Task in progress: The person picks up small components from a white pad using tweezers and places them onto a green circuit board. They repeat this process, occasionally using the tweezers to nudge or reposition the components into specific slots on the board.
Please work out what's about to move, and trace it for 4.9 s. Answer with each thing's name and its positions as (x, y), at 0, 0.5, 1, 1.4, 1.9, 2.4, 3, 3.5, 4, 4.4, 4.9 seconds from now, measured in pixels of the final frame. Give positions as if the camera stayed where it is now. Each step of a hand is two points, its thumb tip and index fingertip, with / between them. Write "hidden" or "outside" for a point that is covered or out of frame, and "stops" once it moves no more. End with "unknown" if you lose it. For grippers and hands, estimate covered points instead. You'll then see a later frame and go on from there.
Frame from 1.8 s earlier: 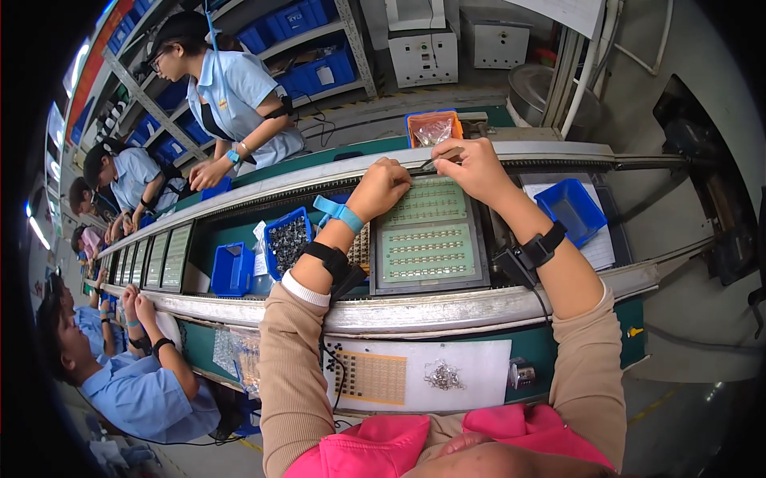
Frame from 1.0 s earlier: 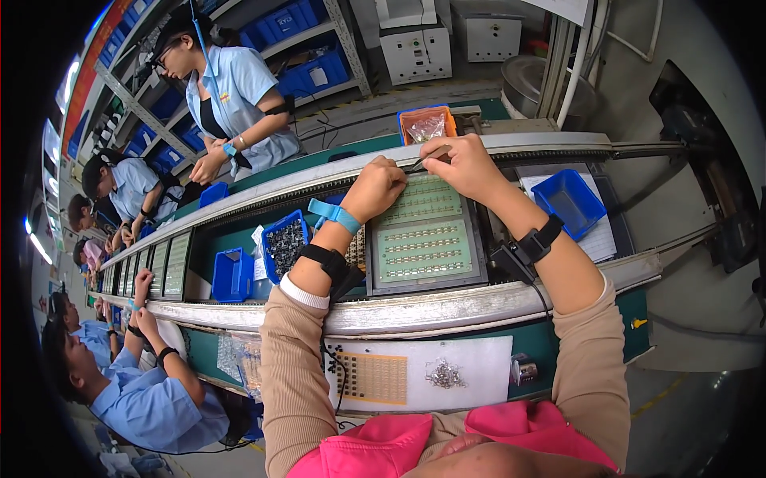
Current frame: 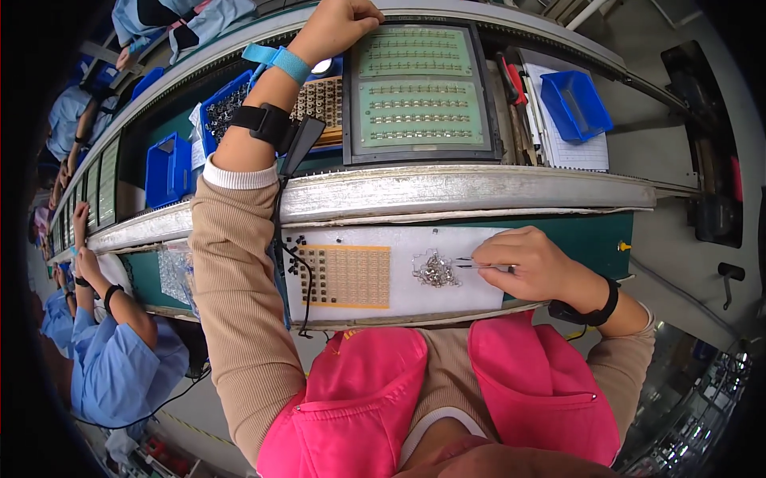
metal tweezers: (483, 265) (510, 81) (450, 2) (433, 19) (441, 9) (441, 6) (438, 5) outside outside stops
left hand: (375, 23)/(376, 23) (392, 25)/(398, 18) (389, 28)/(396, 21) unknown
right hand: (485, 270)/(481, 264) (512, 82)/(507, 79) (445, 1)/(443, 0) (427, 25)/(426, 26) (436, 15)/(435, 15) (438, 9)/(437, 8) (434, 8)/(435, 5) (439, 1)/outside outside stops

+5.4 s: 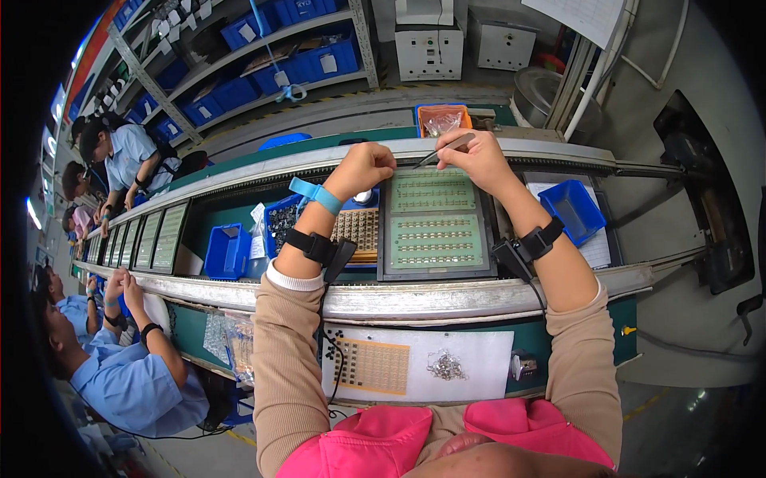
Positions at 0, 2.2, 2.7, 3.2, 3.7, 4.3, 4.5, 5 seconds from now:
left hand: (392, 172)/(394, 167) (420, 186)/(418, 182) (424, 192)/(422, 186) (424, 193)/(422, 188) (422, 191)/(421, 187) (393, 160)/(392, 157) (394, 159)/(392, 157) (396, 165)/(396, 161)
right hand: (441, 153)/(437, 151) (441, 171)/(437, 169) (448, 168)/(445, 166) (447, 168)/(444, 166) (446, 169)/(444, 166) (434, 167)/(431, 165) stops

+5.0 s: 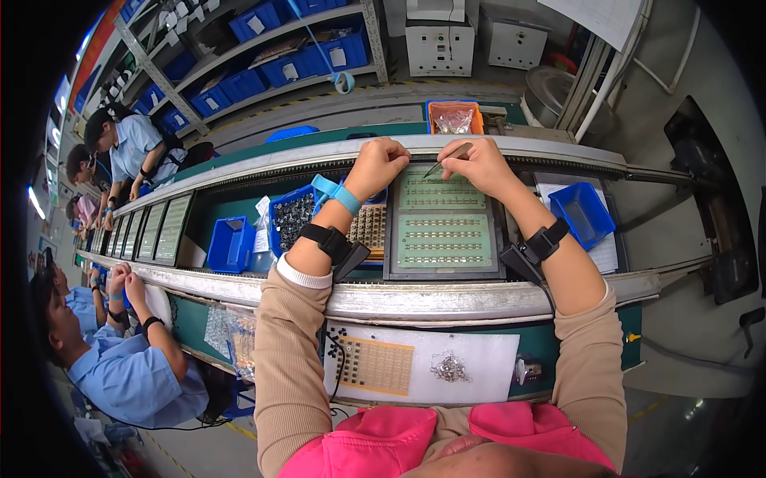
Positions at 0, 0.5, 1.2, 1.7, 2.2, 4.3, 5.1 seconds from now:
metal tweezers: (446, 160) (457, 146) (451, 150) (456, 143) (454, 149) (444, 164) (445, 164)
left hand: (405, 160)/(406, 156) (417, 167)/(418, 164) (418, 164)/(416, 161) (421, 171)/(421, 168) (418, 174)/(420, 170) (420, 179)/(413, 175) (421, 178)/(411, 176)
right hand: (446, 163)/(441, 162) (453, 146)/(449, 144) (450, 153)/(445, 150) (454, 146)/(450, 143) (452, 152)/(448, 149) (443, 169)/(440, 167) (444, 168)/(440, 167)

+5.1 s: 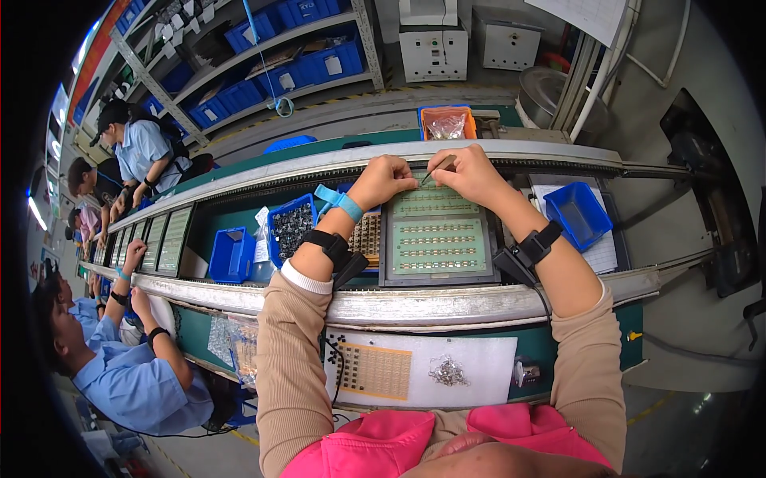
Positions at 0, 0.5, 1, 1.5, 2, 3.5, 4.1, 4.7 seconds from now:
metal tweezers: (437, 170) (437, 168) (442, 163) (466, 358) (467, 361) (448, 142) (444, 150) (434, 164)
left hand: (415, 185)/(405, 183) (414, 181)/(404, 181) (395, 157)/(395, 157) (361, 129)/(364, 132) (371, 133)/(372, 139) (400, 156)/(404, 155) (398, 156)/(403, 154) (399, 163)/(404, 162)
right hand: (436, 174)/(432, 173) (436, 172)/(433, 170) (444, 167)/(440, 160) (470, 362)/(459, 352) (468, 363)/(459, 358) (446, 146)/(441, 139) (440, 154)/(435, 149) (435, 169)/(429, 164)

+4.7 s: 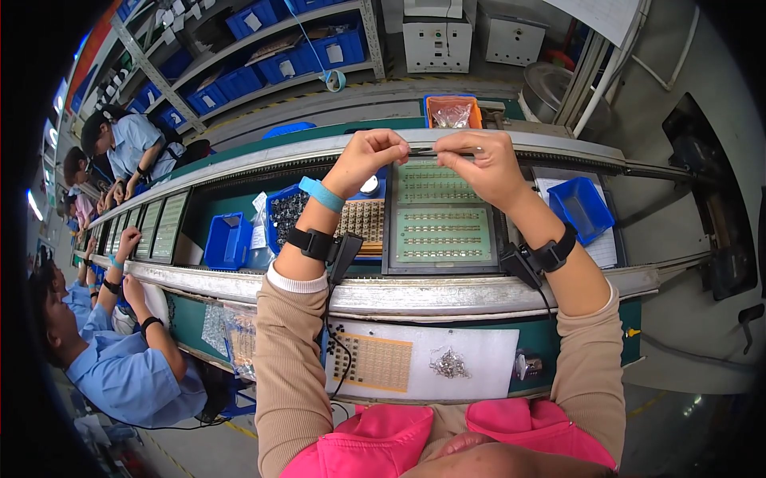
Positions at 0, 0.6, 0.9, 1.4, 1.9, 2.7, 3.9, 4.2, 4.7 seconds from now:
metal tweezers: (443, 151) (465, 131) (464, 132) (463, 133) (460, 138) (448, 157) stops
left hand: (405, 149)/(409, 149) (422, 159)/(421, 158) (422, 162)/(422, 158) (422, 165)/(424, 161) (420, 164)/(423, 160) (415, 169)/(421, 163) (415, 173)/(421, 167) (414, 174)/(421, 167) (418, 167)/(427, 164)
right hand: (444, 155)/(438, 151) (462, 135)/(459, 127) unknown

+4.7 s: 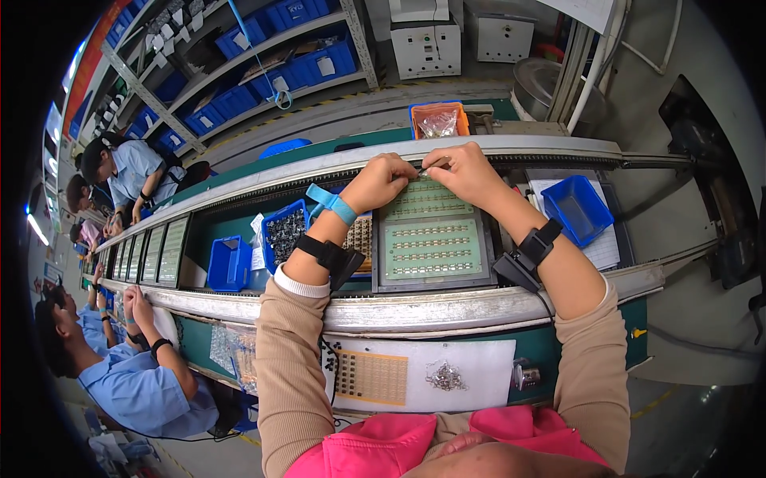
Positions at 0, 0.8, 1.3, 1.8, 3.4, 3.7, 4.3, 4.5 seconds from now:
metal tweezers: (432, 167) (432, 164) (435, 165) (434, 166) hidden (438, 162) (440, 151) (456, 135)
left hand: (406, 181)/(414, 177) (404, 178)/(408, 175) (406, 181)/(410, 177) (405, 183)/(413, 178) (418, 177)/(413, 173) (419, 175)/(413, 171) (408, 158)/(406, 157) (374, 126)/(380, 125)

